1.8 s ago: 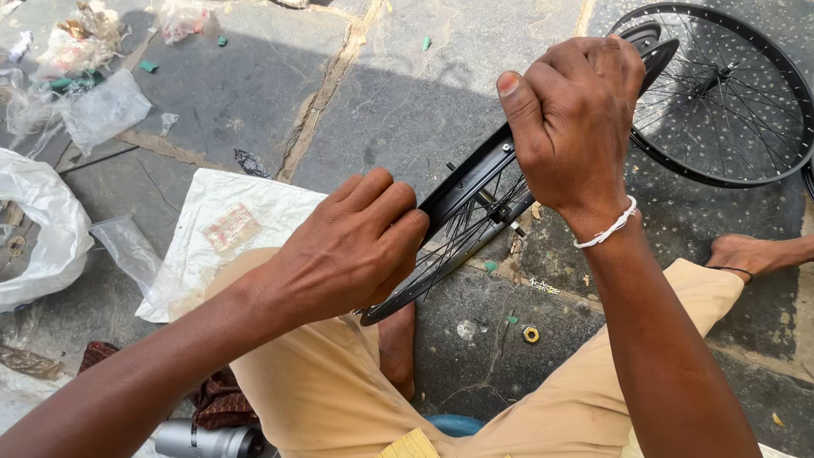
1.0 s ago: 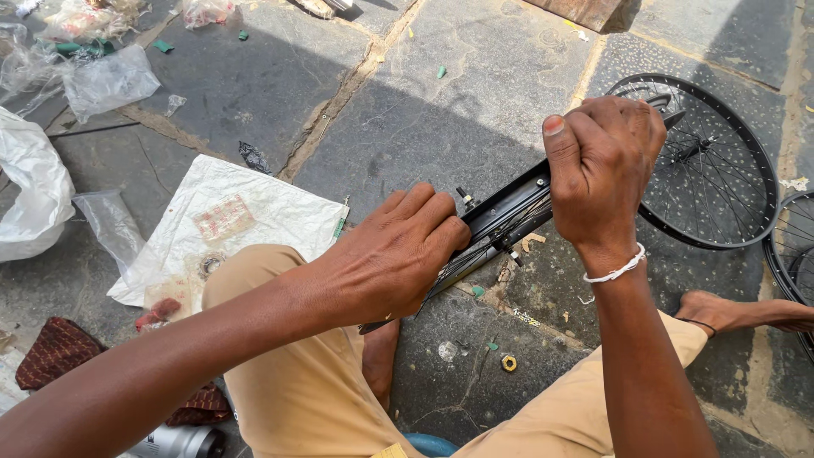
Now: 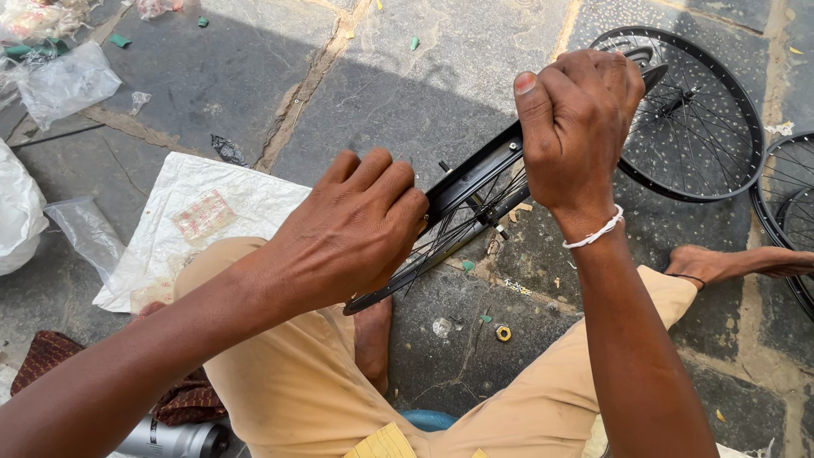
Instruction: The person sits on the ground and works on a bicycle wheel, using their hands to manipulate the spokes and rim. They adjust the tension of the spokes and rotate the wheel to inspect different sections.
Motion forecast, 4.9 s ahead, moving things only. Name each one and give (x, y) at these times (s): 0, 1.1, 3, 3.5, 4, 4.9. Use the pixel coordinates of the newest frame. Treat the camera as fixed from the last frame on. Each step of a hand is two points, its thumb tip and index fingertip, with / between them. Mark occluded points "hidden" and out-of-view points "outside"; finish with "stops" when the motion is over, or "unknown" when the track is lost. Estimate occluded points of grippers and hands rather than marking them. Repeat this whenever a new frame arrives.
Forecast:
black spoked bicycle wheel: (481, 206) (522, 202) (510, 205) hidden hidden (477, 174)
left hand: (414, 223)/(414, 210) (391, 205)/(391, 189) (422, 197)/(440, 140) unknown
right hand: (531, 83)/(534, 109) (525, 71)/(519, 104) (484, 97)/(485, 123) (540, 362)/(531, 361) (482, 368)/(483, 367) (520, 171)/(509, 176)

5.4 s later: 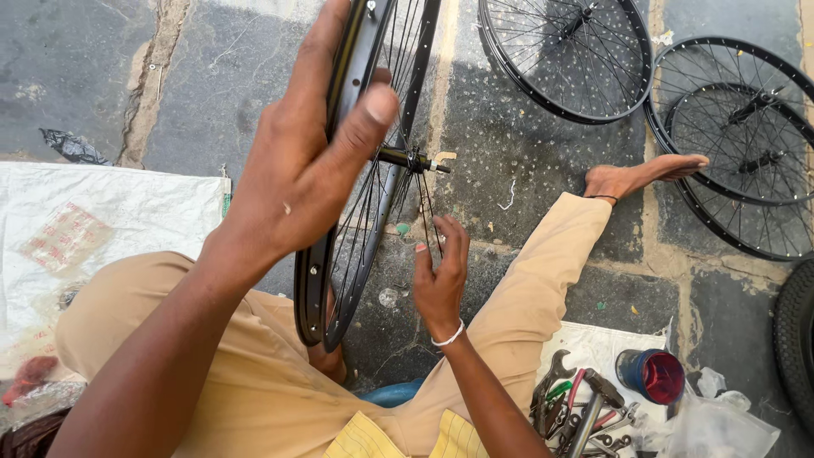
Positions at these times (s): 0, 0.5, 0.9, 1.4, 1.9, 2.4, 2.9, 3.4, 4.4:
black spoked bicycle wheel: (382, 154) (386, 161) (398, 183) (395, 215) (405, 215) (421, 203) (419, 176) (424, 161) (419, 221)
left hand: (390, 109)/(348, 4) (377, 65)/(390, 27) (388, 147)/(388, 93) (375, 232)/(388, 172) (361, 224)/(375, 159) (353, 225)/(371, 164) (354, 232)/(369, 173) (349, 206)/(366, 162) (452, 190)/(387, 117)
right hand: (424, 243)/(436, 216) (384, 304)/(379, 285) (470, 175)/(482, 138) (522, 20)/outside outside (528, 48)/(526, 25) (514, 45)/(508, 37) (489, 107)/(500, 90) (414, 261)/(412, 257)

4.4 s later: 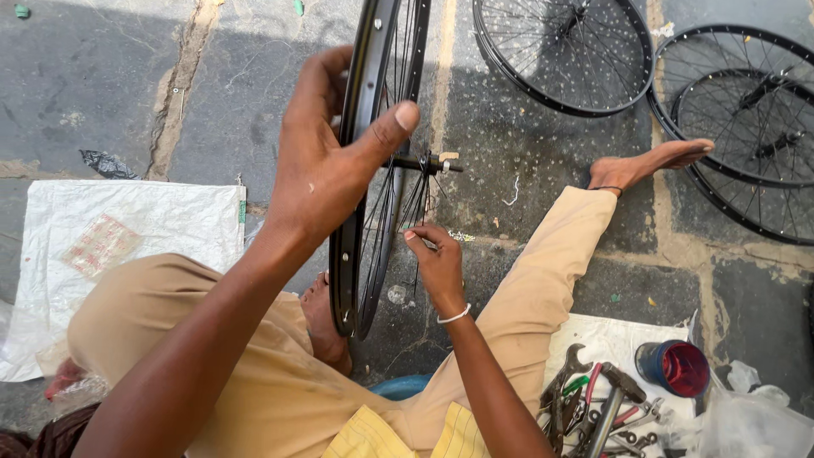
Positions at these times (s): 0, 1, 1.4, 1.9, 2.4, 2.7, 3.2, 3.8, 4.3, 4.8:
black spoked bicycle wheel: (394, 162) (428, 154) (420, 154) (409, 148) (418, 148) (447, 147) (440, 148) (408, 147) (386, 141) (389, 135)
left hand: (416, 130)/(365, 80) (417, 183)/(381, 132) (414, 178)/(388, 130) (418, 201)/(400, 148) (412, 183)/(385, 152) (364, 133)/(381, 107) (400, 188)/(371, 153) (391, 182)/(361, 166) (406, 179)/(392, 151) (401, 184)/(387, 160)
right hand: (410, 234)/(408, 231) (412, 170)/(413, 184) (418, 184)/(412, 180) (416, 168)/(418, 150) (424, 187)/(422, 173) (407, 173)/(399, 173) (442, 222)/(438, 221) (350, 278)/(342, 287) (368, 257)/(354, 258) (368, 245)/(355, 246)

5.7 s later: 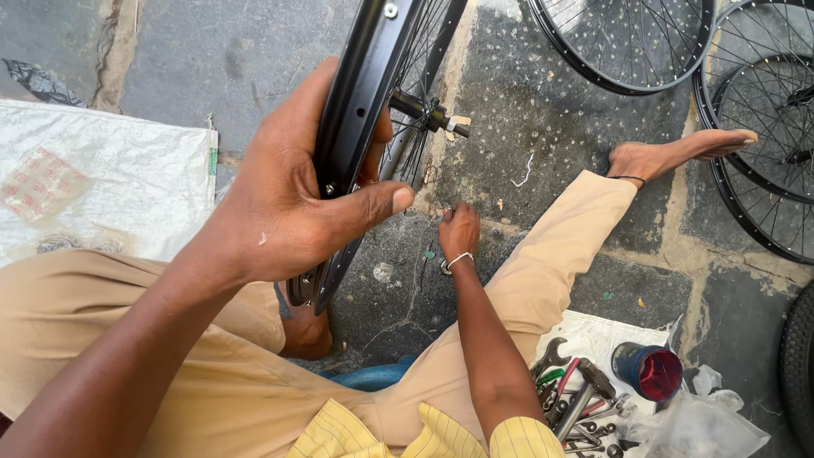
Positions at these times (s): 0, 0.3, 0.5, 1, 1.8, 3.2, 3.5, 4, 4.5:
black spoked bicycle wheel: (394, 104) (388, 104) (404, 105) (384, 133) (356, 134) (512, 151) (520, 150) (522, 153) (511, 136)
left hand: (409, 203)/(387, 115) (436, 218)/(404, 141) (459, 223)/(424, 154) (458, 239)/(427, 160) (444, 229)/(426, 158) (376, 143)/(382, 57) (374, 140)/(377, 49) (382, 140)/(385, 46) (430, 224)/(393, 110)
right hand: (449, 212)/(455, 209) (449, 195)/(466, 197) (514, 143)/(509, 142) (426, 173)/(415, 71) (415, 172)/(425, 151) (398, 132)/(354, 173) (406, 147)/(347, 148) (402, 170)/(370, 170) (519, 109)/(520, 90)

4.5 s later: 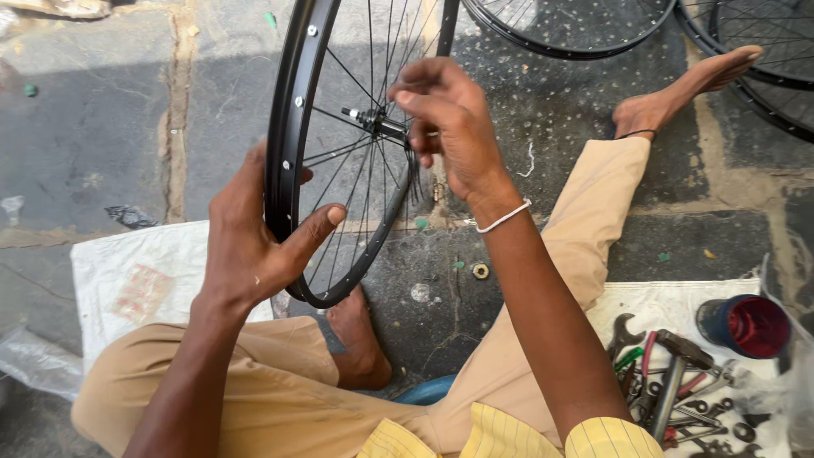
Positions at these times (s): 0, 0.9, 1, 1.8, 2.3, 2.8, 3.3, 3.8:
black spoked bicycle wheel: (379, 125) (283, 122) (287, 120) (294, 130) (301, 128) (299, 137) (303, 144) (308, 146)
small silver spoke nipple: hidden hidden hidden hidden hidden (480, 54) (344, 171) (353, 168)
left hand: (342, 203)/(290, 134) (342, 179)/(311, 168) (347, 182)/(318, 175) (373, 179)/(358, 170) (378, 176)/(354, 161) (391, 174)/(363, 161) (397, 177)/(377, 157) (405, 184)/(378, 159)
right hand: (413, 108)/(412, 95) (453, 213)/(459, 205) (452, 209)/(460, 199) (466, 190)/(476, 178) (462, 190)/(476, 188) (487, 67)/(471, 56) (351, 160)/(313, 102) (359, 158)/(320, 100)

